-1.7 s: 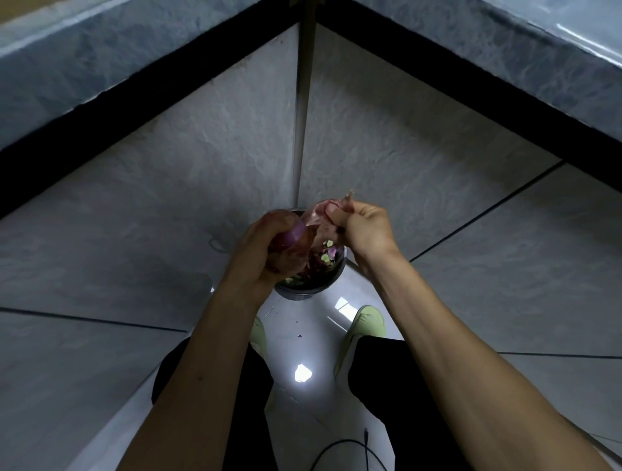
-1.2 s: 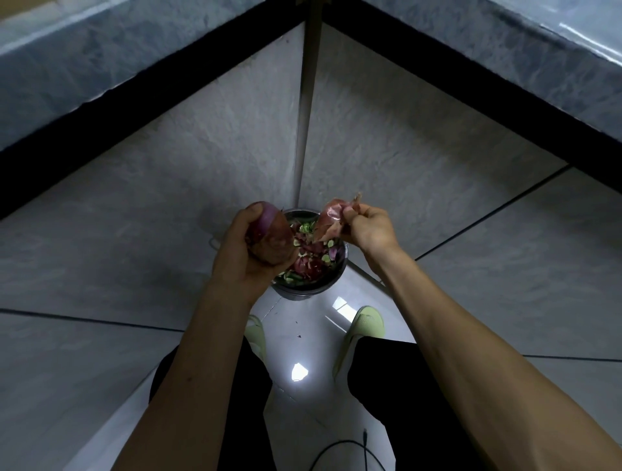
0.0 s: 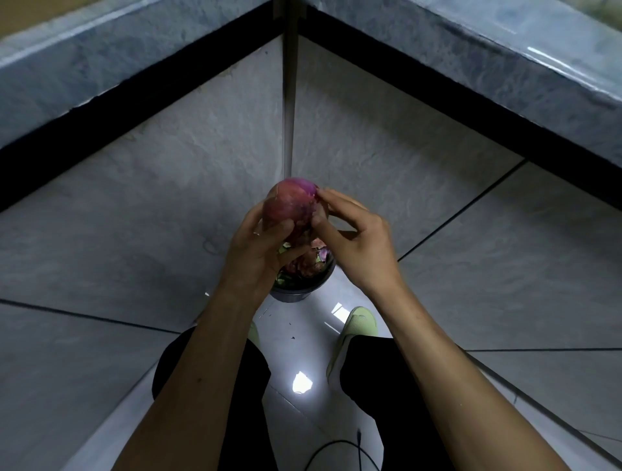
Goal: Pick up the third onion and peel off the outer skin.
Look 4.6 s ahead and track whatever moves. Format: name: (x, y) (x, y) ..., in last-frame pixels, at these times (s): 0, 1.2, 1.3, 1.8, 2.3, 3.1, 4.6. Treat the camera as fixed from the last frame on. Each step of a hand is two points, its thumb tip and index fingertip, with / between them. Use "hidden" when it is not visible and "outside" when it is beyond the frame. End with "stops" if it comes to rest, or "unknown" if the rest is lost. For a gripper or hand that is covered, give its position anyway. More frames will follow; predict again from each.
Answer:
red onion: (292, 205) (281, 205) (285, 207) (285, 205) (287, 211) (276, 235) (289, 231)
left hand: (300, 223)/(291, 202) (284, 219)/(285, 199) (288, 221)/(288, 200) (284, 223)/(285, 196) (282, 228)/(279, 200) (269, 213)/(274, 217) (271, 207)/(292, 221)
right hand: (313, 213)/(316, 189) (307, 198)/(311, 185) (312, 196)/(310, 186) (309, 192)/(307, 188) (320, 207)/(311, 195) (326, 209)/(316, 218) (301, 232)/(305, 206)

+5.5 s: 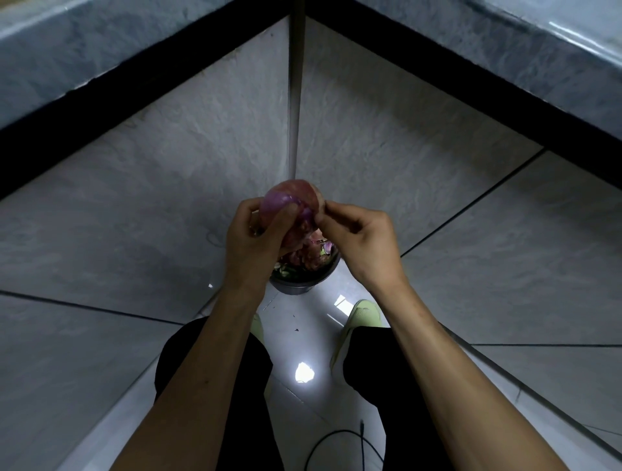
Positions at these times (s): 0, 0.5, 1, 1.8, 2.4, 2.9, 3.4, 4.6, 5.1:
red onion: (292, 210) (297, 213) (296, 207) (291, 204) (288, 214) (281, 224) (260, 229) (294, 214) (296, 208)
left hand: (294, 206)/(280, 206) (305, 213)/(282, 205) (299, 203)/(286, 206) (281, 193)/(283, 199) (257, 194)/(291, 200) (254, 202)/(293, 210) (240, 211)/(268, 213) (297, 183)/(299, 195) (287, 168)/(299, 184)
right hand: (317, 215)/(314, 205) (329, 215)/(323, 223) (331, 208)/(337, 217) (336, 193)/(331, 191) (349, 189)/(331, 196) (356, 190)/(353, 201) (330, 204)/(330, 221) (333, 198)/(331, 210) (330, 193)/(328, 187)

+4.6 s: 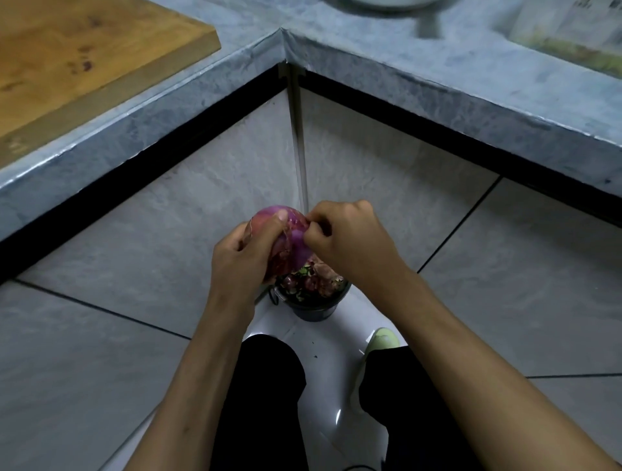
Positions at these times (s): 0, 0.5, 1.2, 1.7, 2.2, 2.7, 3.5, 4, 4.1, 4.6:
red onion: (281, 238) (278, 232) (277, 243) (281, 241) (280, 265) (272, 268) (263, 258) (259, 249) (261, 249) (271, 252)
left hand: (280, 213)/(285, 222) (270, 203)/(282, 214) (261, 224)/(277, 230) (262, 222)/(279, 223) (282, 231)/(291, 239) (274, 244)/(279, 247) (258, 228)/(268, 240) (242, 212)/(276, 229) (246, 210)/(277, 227) (258, 222)/(288, 229)
right hand: (313, 224)/(313, 234) (304, 220)/(304, 215) (324, 217)/(318, 221) (319, 223)/(312, 230) (317, 228)/(315, 241) (330, 230)/(338, 249) (301, 229)/(296, 236) (283, 244)/(278, 233) (285, 235)/(281, 234) (299, 226)/(296, 237)

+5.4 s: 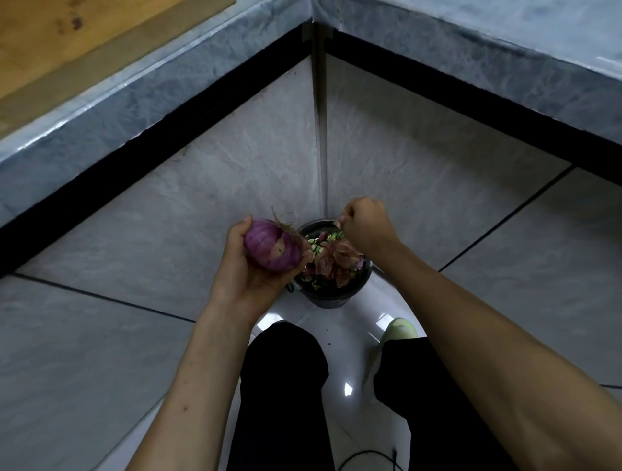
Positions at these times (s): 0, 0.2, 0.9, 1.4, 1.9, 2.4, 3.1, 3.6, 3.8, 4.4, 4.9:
red onion: (273, 246) (273, 248) (272, 238) (310, 222) (295, 228) (305, 226) (305, 194) (308, 169) (307, 176) (288, 188) (281, 190)
left hand: (258, 214)/(286, 227) (254, 216)/(284, 227) (256, 218)/(288, 220) (277, 237)/(280, 199) (259, 221)/(273, 198) (322, 244)/(289, 202) (322, 225)/(297, 165) (332, 196)/(299, 139) (327, 206)/(299, 148) (290, 216)/(290, 161) (279, 218)/(286, 160)
right hand: (348, 217)/(351, 228) (354, 216)/(346, 226) (285, 264)/(287, 220) (342, 239)/(322, 213) (320, 260)/(349, 171) (338, 220)/(330, 192) (327, 198)/(322, 179) (338, 162)/(354, 172) (344, 177)/(353, 184) (344, 186)/(346, 195) (328, 175)/(317, 178)

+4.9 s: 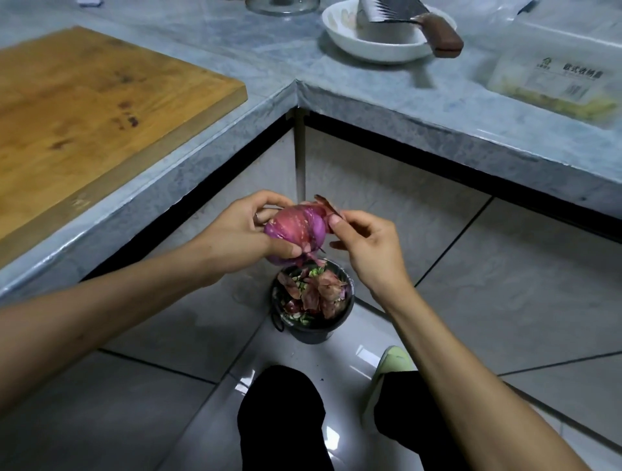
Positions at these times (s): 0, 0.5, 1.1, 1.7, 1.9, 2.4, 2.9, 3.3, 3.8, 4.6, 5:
red onion: (295, 233) (295, 237) (283, 252) (303, 225) (304, 222) (294, 244) (296, 235) (301, 236) (302, 230) (306, 224) (295, 224)
left hand: (297, 256)/(297, 210) (295, 259)/(299, 213) (288, 270)/(287, 234) (297, 230)/(304, 202) (293, 229)/(305, 199) (292, 242)/(300, 220) (291, 233)/(301, 214) (296, 236)/(300, 208) (303, 237)/(300, 196) (296, 232)/(300, 196) (311, 221)/(303, 203)
right hand: (330, 218)/(321, 221) (332, 225)/(326, 229) (334, 262)/(326, 261) (323, 240)/(327, 214) (322, 234)/(324, 211) (311, 244)/(315, 262) (333, 240)/(317, 239) (326, 236)/(326, 230) (336, 238)/(333, 249) (338, 220)/(338, 215) (338, 211)/(326, 214)

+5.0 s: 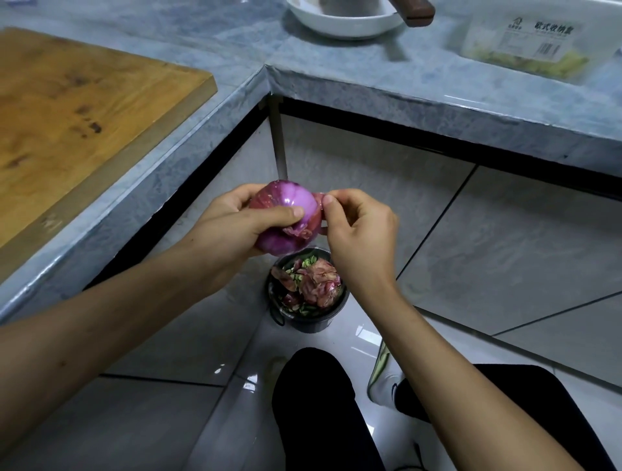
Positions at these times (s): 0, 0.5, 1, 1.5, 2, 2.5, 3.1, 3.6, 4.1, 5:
red onion: (286, 217) (287, 222) (266, 225) (278, 210) (281, 218) (279, 211) (270, 217) (278, 218) (279, 213) (279, 212)
left hand: (303, 212)/(291, 195) (301, 229)/(292, 203) (281, 216)/(266, 206) (277, 191)/(279, 197) (287, 195)/(277, 206) (285, 184)/(276, 199) (278, 189)/(275, 206) (285, 193)/(284, 209) (281, 188)/(279, 201) (279, 189)/(277, 200)
right hand: (328, 198)/(317, 202) (349, 210)/(338, 214) (317, 236)/(315, 244) (295, 212)/(303, 192) (303, 218)/(304, 221) (313, 210)/(302, 198) (297, 213)/(297, 218) (306, 222)/(306, 225) (316, 208)/(309, 211) (318, 201)/(317, 210)

